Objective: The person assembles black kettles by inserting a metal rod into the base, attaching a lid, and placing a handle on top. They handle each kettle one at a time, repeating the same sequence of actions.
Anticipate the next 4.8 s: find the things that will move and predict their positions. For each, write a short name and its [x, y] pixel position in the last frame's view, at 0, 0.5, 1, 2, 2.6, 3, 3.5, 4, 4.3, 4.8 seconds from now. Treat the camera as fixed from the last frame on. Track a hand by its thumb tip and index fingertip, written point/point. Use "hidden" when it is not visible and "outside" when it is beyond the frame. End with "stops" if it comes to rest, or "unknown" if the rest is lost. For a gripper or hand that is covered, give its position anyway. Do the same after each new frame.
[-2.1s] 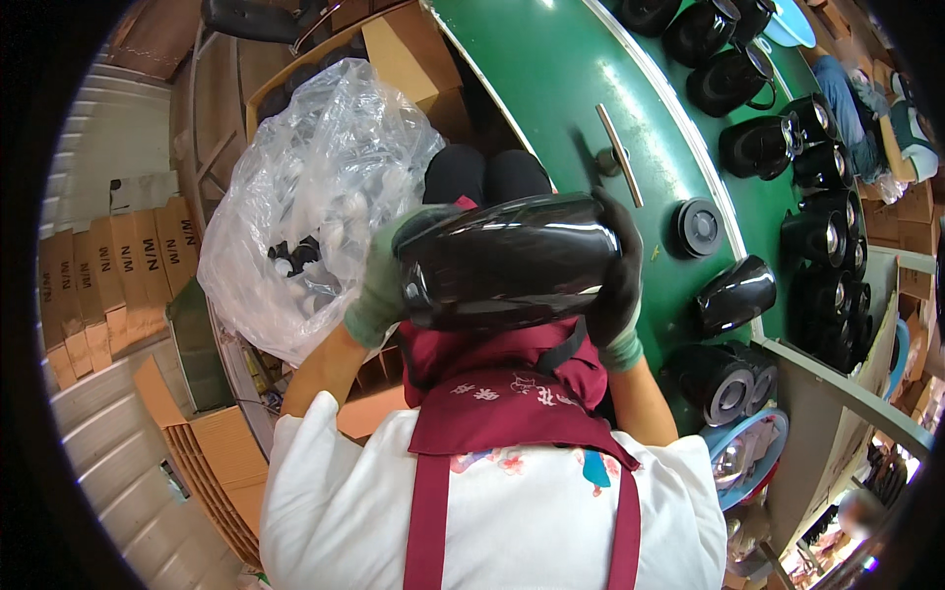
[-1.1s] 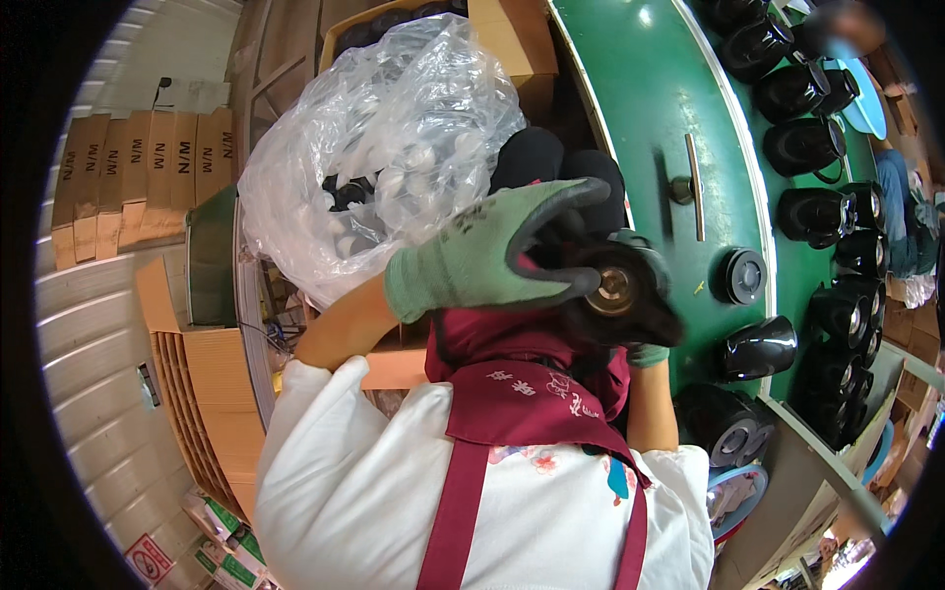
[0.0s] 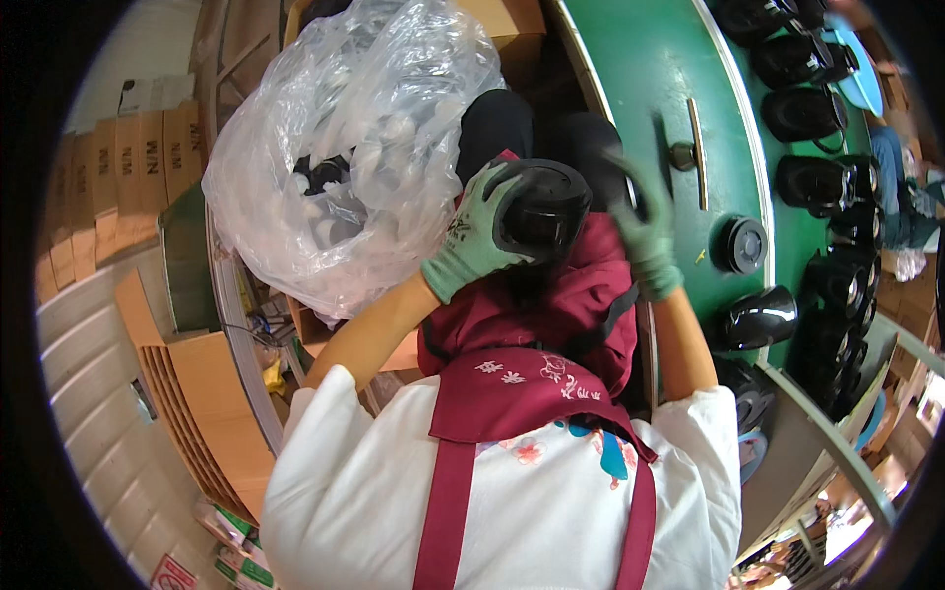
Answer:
glossy black kettle: [539, 218] [566, 201] [546, 226] stops
metal T-handle wrench: [694, 155] [617, 118] [596, 148] [549, 190] [647, 164] [566, 187] [581, 169] [561, 162] [531, 175] hidden
left hand: [541, 254]/[531, 179] [556, 249]/[556, 178] [590, 171]/[565, 143] [551, 145]/[564, 143] [546, 80]/[554, 73] [573, 171]/[552, 163] [562, 179]/[572, 138] [545, 178]/[550, 138] [510, 191]/[513, 150] [536, 101]/[547, 117]
right hand: [601, 202]/[610, 157] [664, 162]/[650, 136] [621, 146]/[593, 119] [585, 236]/[567, 218] [790, 216]/[765, 204] [665, 141]/[645, 126] [678, 120]/[632, 105] [649, 116]/[623, 96] [583, 124]/[578, 107] [490, 228]/[491, 229]

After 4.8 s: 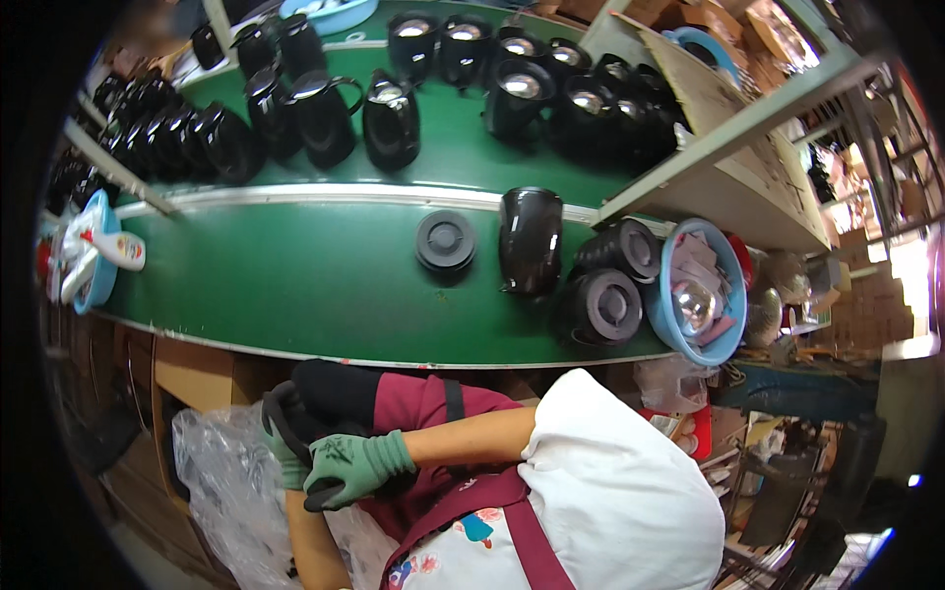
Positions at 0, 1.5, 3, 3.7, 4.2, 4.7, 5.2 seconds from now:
glossy black kettle: [354, 438] [354, 438] [344, 232] [329, 263] [329, 263] [344, 244] [341, 247]
metal T-handle wrench: hidden [275, 383] hidden hidden [376, 277] stops
black kettle lid with white stopper: hidden hidden hidden hidden [319, 406] [325, 233] [323, 228]
left hand: [265, 399]/[282, 390] [326, 372]/[324, 360] [303, 522]/[297, 526] [318, 517]/[298, 522] [356, 427]/[270, 396] [372, 262]/[304, 229] [370, 262]/[304, 233]
right hand: [322, 506]/[329, 498] [321, 460]/[293, 441] [402, 246]/[401, 220] [369, 252]/[360, 219] [352, 420]/[289, 363] [352, 241]/[293, 222] [356, 218]/[309, 247]

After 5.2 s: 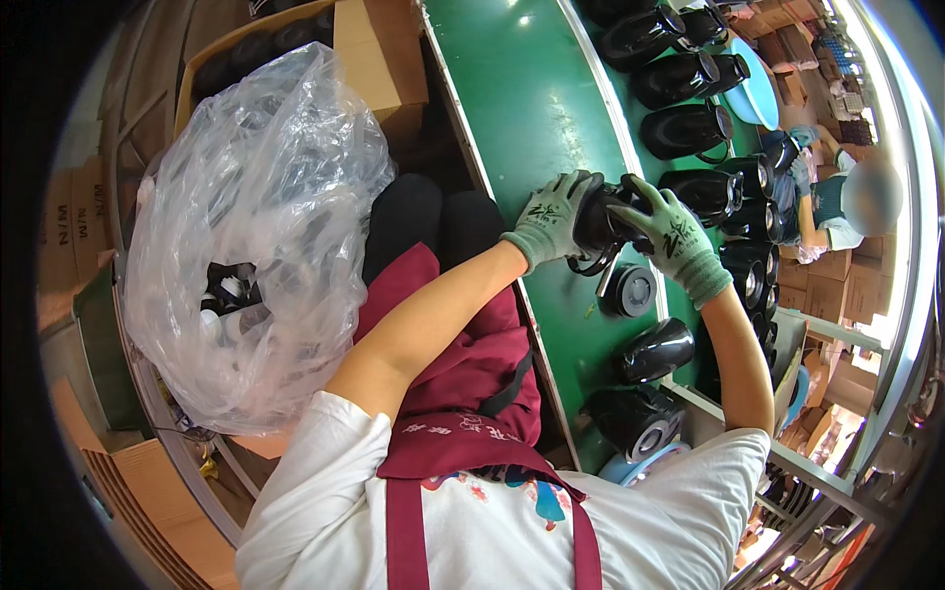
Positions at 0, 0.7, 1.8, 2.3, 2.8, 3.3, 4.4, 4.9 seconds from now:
glossy black kettle: [595, 218] [597, 221] [595, 221] [601, 219] [604, 217] [604, 219] [640, 241] [719, 264]
black kettle lid with white stopper: [628, 211] [624, 211] [640, 208] [633, 217] [635, 213] [636, 213] [685, 246] [739, 272]
left hand: [592, 251]/[594, 175] [592, 247]/[594, 175] [590, 250]/[595, 175] [589, 251]/[595, 175] [591, 253]/[596, 174] [587, 256]/[596, 178] [602, 263]/[615, 196] [704, 235]/[688, 210]
right hand: [645, 240]/[608, 203] [641, 229]/[604, 208] [632, 229]/[634, 166] [629, 244]/[624, 176] [650, 226]/[673, 174] [630, 218]/[659, 190] [670, 246]/[697, 227] [729, 258]/[750, 264]

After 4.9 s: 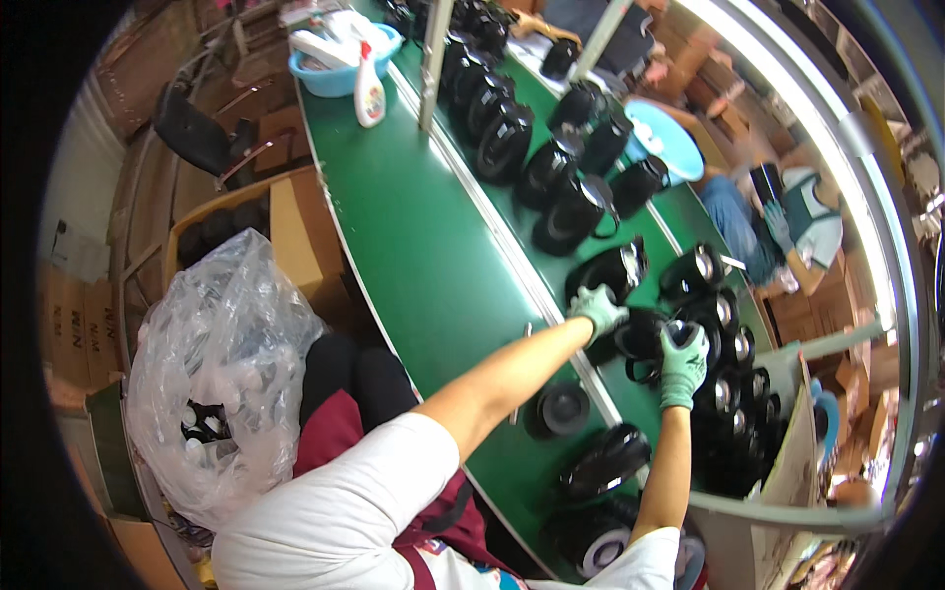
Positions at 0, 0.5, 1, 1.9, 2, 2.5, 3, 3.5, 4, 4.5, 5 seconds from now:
glossy black kettle: [650, 339] [633, 316] [645, 314] [615, 325] stops
black kettle lid with white stopper: [681, 336] [667, 303] [679, 277] [650, 307] stops
glossy black kettle: [607, 274] [591, 269] [469, 299] [459, 331] [459, 331] [459, 331] [469, 326] [470, 333] [479, 329] [467, 327] [497, 290]
black kettle lid with white stopper: hidden hidden hidden [221, 426] [214, 420] [421, 443] [484, 310] [489, 319] [501, 313] [490, 314] [529, 262]
left hand: [628, 316]/[608, 297] [613, 299]/[599, 281] [469, 339]/[471, 319] [215, 414]/[209, 413] [216, 414]/[211, 403] [391, 447]/[411, 425] [494, 349]/[462, 302] [491, 354]/[470, 305] [484, 351]/[471, 306] [494, 348]/[460, 301] [486, 369]/[464, 307]
right hand: [657, 328]/[690, 322] [647, 308]/[687, 292] [667, 278]/[690, 270] [558, 348]/[597, 320] [423, 441]/[431, 407] [412, 468]/[456, 411] [490, 340]/[483, 274] [511, 342]/[478, 288] [502, 337]/[496, 270] [490, 341]/[491, 271] [505, 270]/[545, 255]

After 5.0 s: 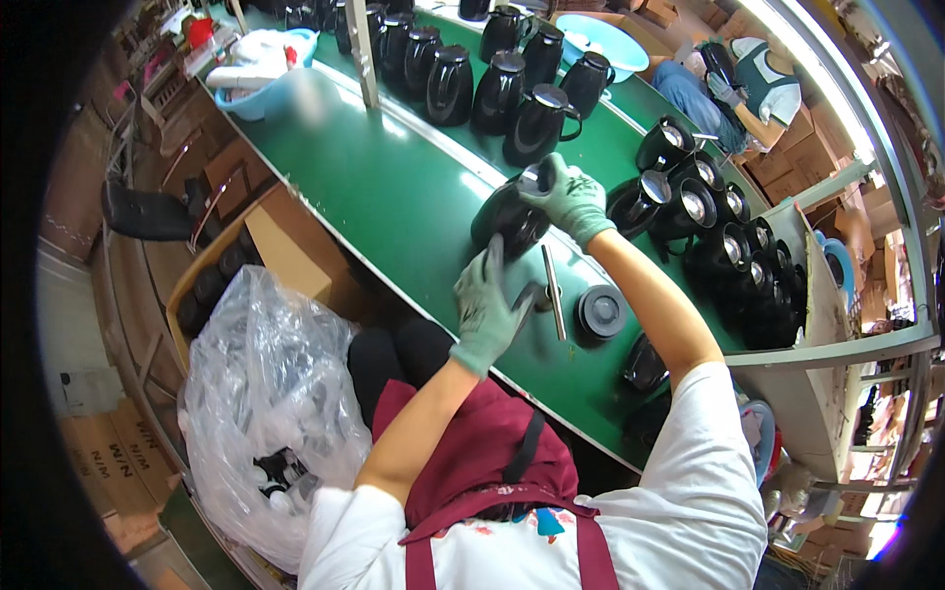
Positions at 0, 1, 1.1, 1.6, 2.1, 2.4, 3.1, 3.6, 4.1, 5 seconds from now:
glossy black kettle: [514, 215] [573, 155] stops
black kettle lid with white stopper: [537, 178] [596, 125] stops
glossy black kettle: [684, 209] [703, 223] [709, 231] [513, 430] [480, 430] [457, 428] [445, 443] [449, 442] [458, 463] [447, 447]
round black base cap: [600, 311] [600, 311] [600, 311] [600, 311] [603, 307] [585, 311] [530, 419] [538, 419] [532, 440] [520, 410]
left hand: [532, 288]/[494, 237] [469, 393]/[470, 374] [473, 387]/[474, 367] [465, 432]/[486, 409] [440, 422]/[458, 397] [415, 428]/[432, 402] [397, 439]/[420, 410] [384, 433]/[411, 406] [414, 440]/[436, 427] [377, 443]/[382, 411]
right hand: [516, 194]/[546, 170] [698, 239]/[716, 223] [710, 260]/[732, 245] [573, 457]/[571, 414] [595, 312]/[625, 277] [559, 331]/[604, 291] [522, 461]/[518, 375] [557, 454]/[526, 365] [539, 460]/[522, 389] [516, 399]/[489, 376]

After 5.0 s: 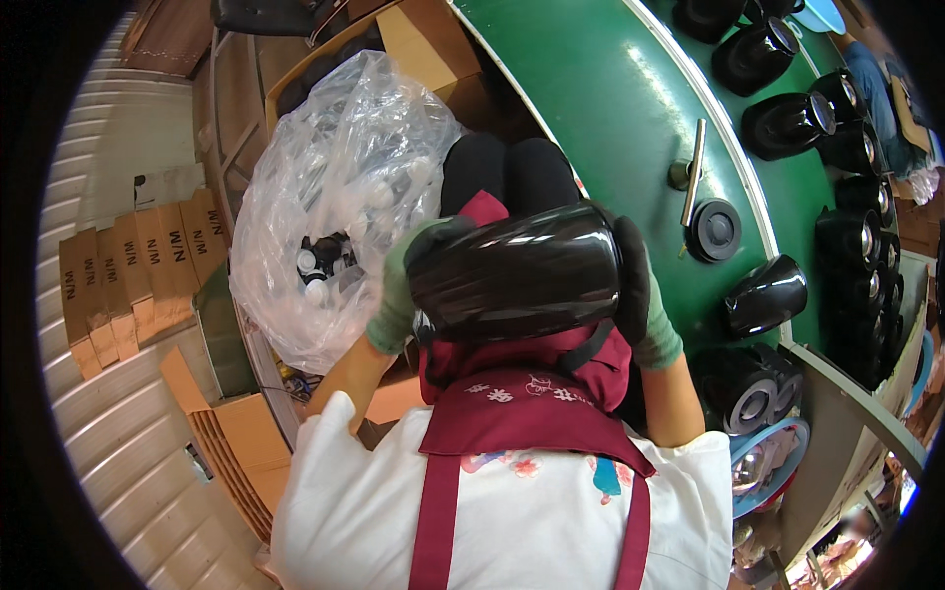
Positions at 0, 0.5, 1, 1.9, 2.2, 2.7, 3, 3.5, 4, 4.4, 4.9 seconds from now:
metal T-handle wrench: [690, 174] [690, 174] [690, 174] [690, 174] [690, 174] [690, 174] [690, 174] [690, 174] [688, 164] [533, 170] [498, 201]
glossy black kettle: [514, 274] [503, 286] [495, 281] [497, 278] [491, 265] [557, 256] [580, 267] [565, 272] [507, 239] [492, 247] [506, 250]
round black base cap: [616, 263] [612, 266] [601, 273] [607, 265] [601, 249] hidden hidden hidden [505, 222] [495, 232] [506, 241]
left hand: [438, 246]/[458, 214] [454, 282]/[458, 237] [435, 260]/[453, 234] [447, 284]/[451, 234] [425, 251]/[442, 221] [516, 307]/[489, 210] [550, 343]/[526, 291] [506, 339]/[497, 316] [516, 274]/[484, 207] [481, 258]/[461, 203] [484, 198]/[482, 183]
right hand: [618, 247]/[596, 211] [617, 252]/[603, 199] [608, 252]/[586, 225] [592, 246]/[576, 207] [615, 242]/[587, 191] [547, 279]/[569, 232] [540, 288]/[549, 244] [651, 224]/[607, 208] [690, 172]/[733, 154] [591, 189]/[570, 155] [537, 201]/[514, 169]

